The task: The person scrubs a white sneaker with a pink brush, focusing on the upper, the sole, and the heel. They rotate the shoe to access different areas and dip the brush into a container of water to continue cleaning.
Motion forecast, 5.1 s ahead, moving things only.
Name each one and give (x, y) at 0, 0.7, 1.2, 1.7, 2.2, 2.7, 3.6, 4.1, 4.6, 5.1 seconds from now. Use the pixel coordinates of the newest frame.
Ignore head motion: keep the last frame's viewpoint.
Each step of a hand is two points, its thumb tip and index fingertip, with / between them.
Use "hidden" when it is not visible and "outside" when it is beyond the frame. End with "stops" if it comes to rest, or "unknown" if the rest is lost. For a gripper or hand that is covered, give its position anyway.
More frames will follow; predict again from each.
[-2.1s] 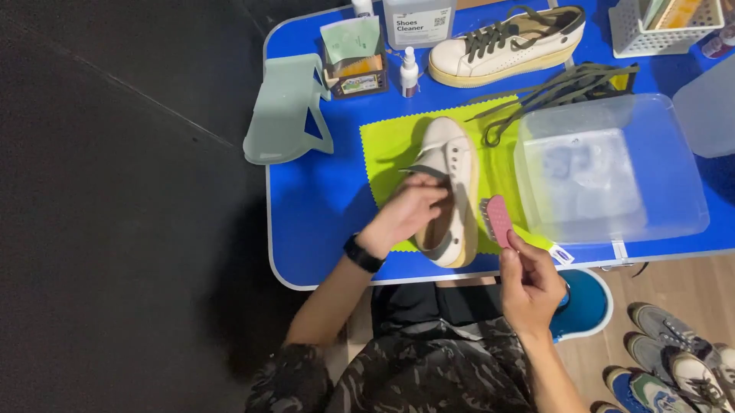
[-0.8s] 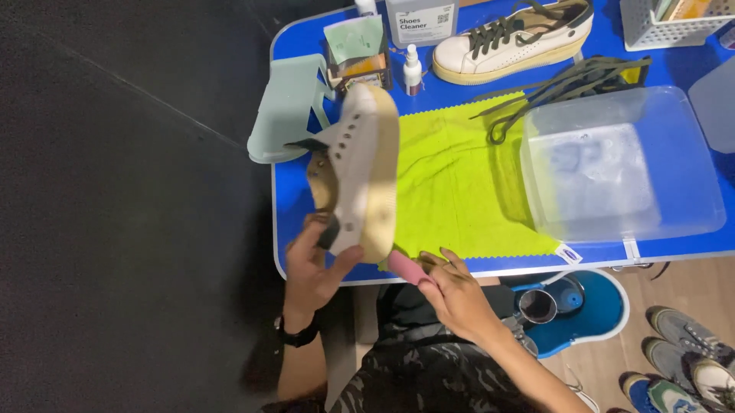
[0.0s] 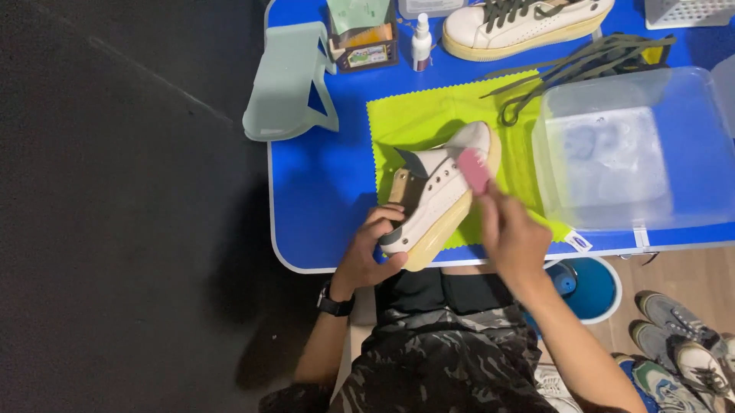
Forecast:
pink scrub brush: (473, 171) (471, 162) (432, 218) (423, 229) (419, 223) (452, 203) (409, 240) (406, 248) (415, 234) (465, 175)
left hand: (411, 253)/(391, 247) (425, 273)/(396, 247) (423, 270)/(390, 246) (432, 272)/(398, 253) (428, 268)/(398, 248) (426, 280)/(403, 248) (410, 271)/(405, 229) (409, 274)/(404, 232) (410, 274)/(405, 238) (421, 278)/(413, 241)
right hand: (482, 199)/(492, 204) (479, 191)/(488, 201) (439, 245)/(453, 255) (440, 257)/(448, 262) (438, 256)/(444, 266) (467, 237)/(473, 248) (431, 266)/(438, 272) (429, 272)/(438, 281) (431, 265)/(439, 272) (478, 208)/(480, 220)

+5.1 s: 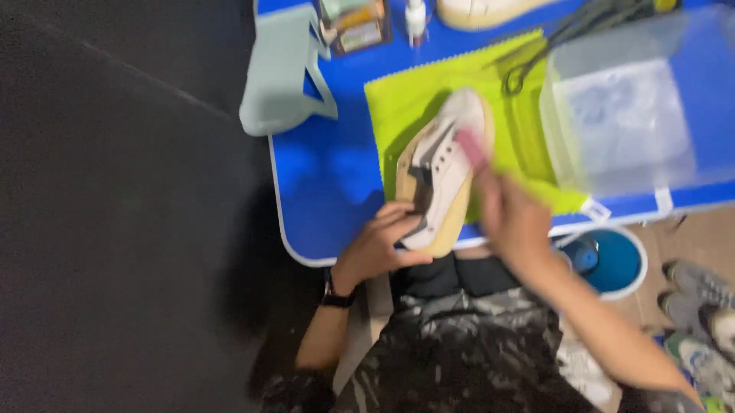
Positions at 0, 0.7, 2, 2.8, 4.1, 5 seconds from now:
white sneaker without laces: (443, 172) (439, 164) (431, 173) (421, 169) (410, 170) (436, 163)
pink scrub brush: (471, 150) (424, 215) (459, 149) (450, 171) (442, 126) (488, 131)
left hand: (432, 260)/(422, 223) (426, 256)/(418, 222) (422, 255)/(409, 221) (416, 253)/(405, 212) (386, 243)/(363, 211) (413, 184)/(409, 206)
right hand: (486, 184)/(490, 196) (446, 247)/(450, 247) (472, 185)/(477, 189) (452, 240)/(448, 236) (453, 154)/(459, 155) (493, 160)/(494, 158)

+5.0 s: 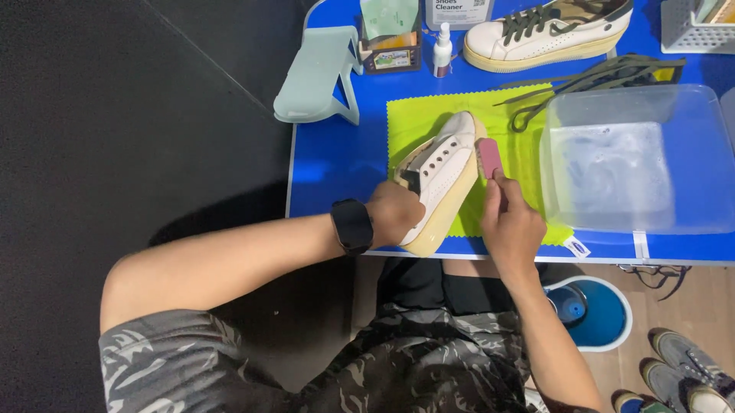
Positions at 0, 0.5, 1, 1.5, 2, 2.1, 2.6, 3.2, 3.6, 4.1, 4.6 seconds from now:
white sneaker without laces: (440, 181) (440, 184) (436, 183) (429, 179) (426, 188) (422, 186) (452, 162) (446, 168) (443, 167) stops
pink scrub brush: (489, 158) (490, 160) (485, 158) (420, 217) (466, 143) (467, 158) (519, 183) (432, 207) (463, 175) (397, 206) (418, 194)
left hand: (416, 196)/(408, 215) (425, 213)/(415, 192) (419, 264)/(398, 206) (425, 255)/(391, 212) (435, 248)/(390, 221) (425, 247)/(375, 219) (429, 230)/(394, 186) (411, 234)/(389, 180) (408, 227)/(387, 178) (410, 229)/(390, 182) (408, 236)/(387, 176)
right hand: (490, 184)/(491, 183) (492, 185)/(492, 186) (487, 185)/(490, 184) (437, 245)/(439, 244) (476, 169)/(474, 169) (479, 186)/(476, 183) (523, 212)/(526, 200) (442, 232)/(450, 247) (472, 202)/(477, 218) (409, 232)/(414, 235) (426, 219)/(429, 225)

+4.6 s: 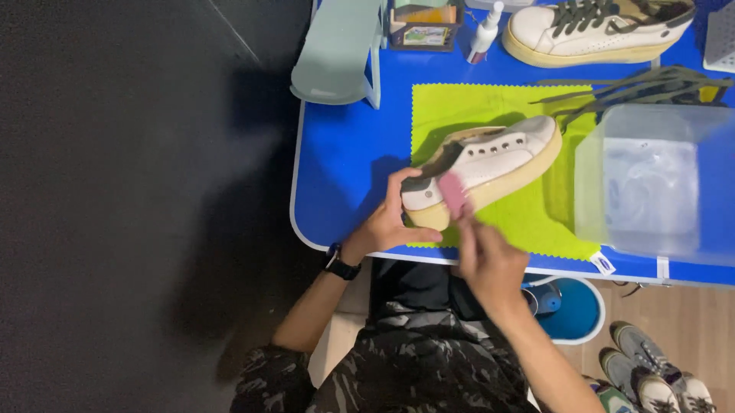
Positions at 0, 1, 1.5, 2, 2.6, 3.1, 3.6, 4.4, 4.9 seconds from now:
white sneaker without laces: (482, 169) (493, 179) (491, 175) (495, 175) (503, 157) (500, 166) (521, 169) (507, 173) (519, 161)
pink scrub brush: (454, 196) (446, 221) (451, 208) (480, 195) (531, 216) (500, 235) (503, 226) (460, 235) (504, 238)
left hand: (440, 242)/(418, 172) (426, 233)/(443, 199) (425, 231)/(442, 196) (431, 230)/(439, 192) (522, 238)/(508, 194) (480, 256)/(493, 224) (489, 219)/(509, 226) (484, 165)/(503, 212) (435, 130)/(488, 158)
right hand: (461, 224)/(463, 231) (452, 245)/(454, 253) (460, 235)/(464, 252) (485, 224)/(485, 221) (536, 247)/(540, 235) (504, 266)/(503, 260) (505, 257)/(504, 251) (464, 264)/(462, 273) (501, 266)/(499, 264)

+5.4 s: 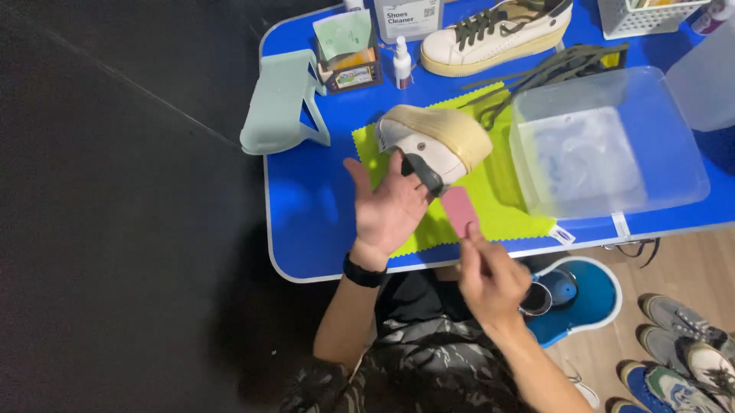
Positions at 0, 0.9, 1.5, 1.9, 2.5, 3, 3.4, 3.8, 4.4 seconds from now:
white sneaker without laces: (436, 143) (441, 143) (442, 144) (440, 143) (434, 139) (470, 126) (465, 149) (466, 147) (446, 151)
pink scrub brush: (459, 211) (444, 179) (460, 178) (460, 171) (436, 170) (495, 161) (466, 196) (455, 192) (460, 182)
left hand: (338, 160)/(409, 130) (354, 164)/(440, 150) (378, 167)/(451, 144) (369, 168)/(442, 142) (352, 173)/(419, 146) (336, 159)/(416, 136) (340, 165)/(417, 142) (355, 169)/(431, 135) (336, 178)/(418, 131)
right hand: (466, 241)/(465, 238) (459, 206)/(464, 208) (471, 205)/(473, 206) (481, 199)/(485, 205) (464, 195)/(463, 198) (503, 194)/(515, 181) (482, 221)/(483, 216) (471, 219)/(471, 214) (473, 208)/(475, 205)

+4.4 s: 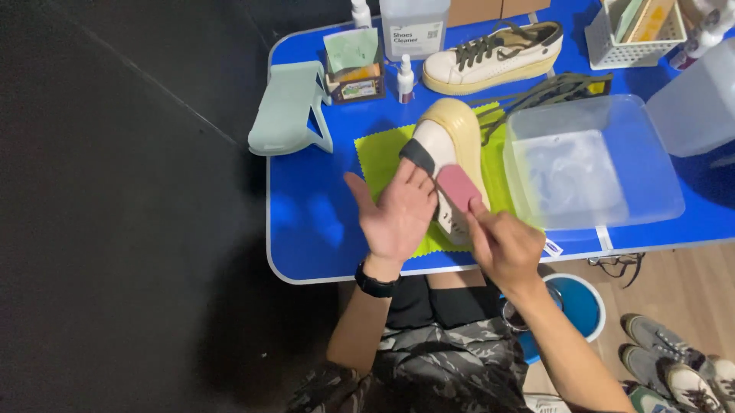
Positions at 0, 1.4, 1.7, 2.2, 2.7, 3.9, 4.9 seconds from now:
white sneaker without laces: (448, 158) (441, 162) (455, 158) (463, 169) (465, 186) (450, 187) (430, 174)
pink scrub brush: (459, 188) (442, 210) (439, 169) (445, 163) (488, 176) (362, 280) (507, 240)
left hand: (343, 178)/(422, 138) (328, 163)/(406, 133) (341, 166)/(421, 136) (341, 182)/(434, 155) (332, 190)/(434, 158) (428, 132)/(449, 185) (449, 242)/(465, 205)
right hand: (470, 213)/(472, 210) (452, 233)/(452, 232) (447, 199)/(451, 197) (453, 195)/(458, 203) (494, 209)/(498, 201) (376, 283)/(379, 280) (511, 266)/(523, 255)

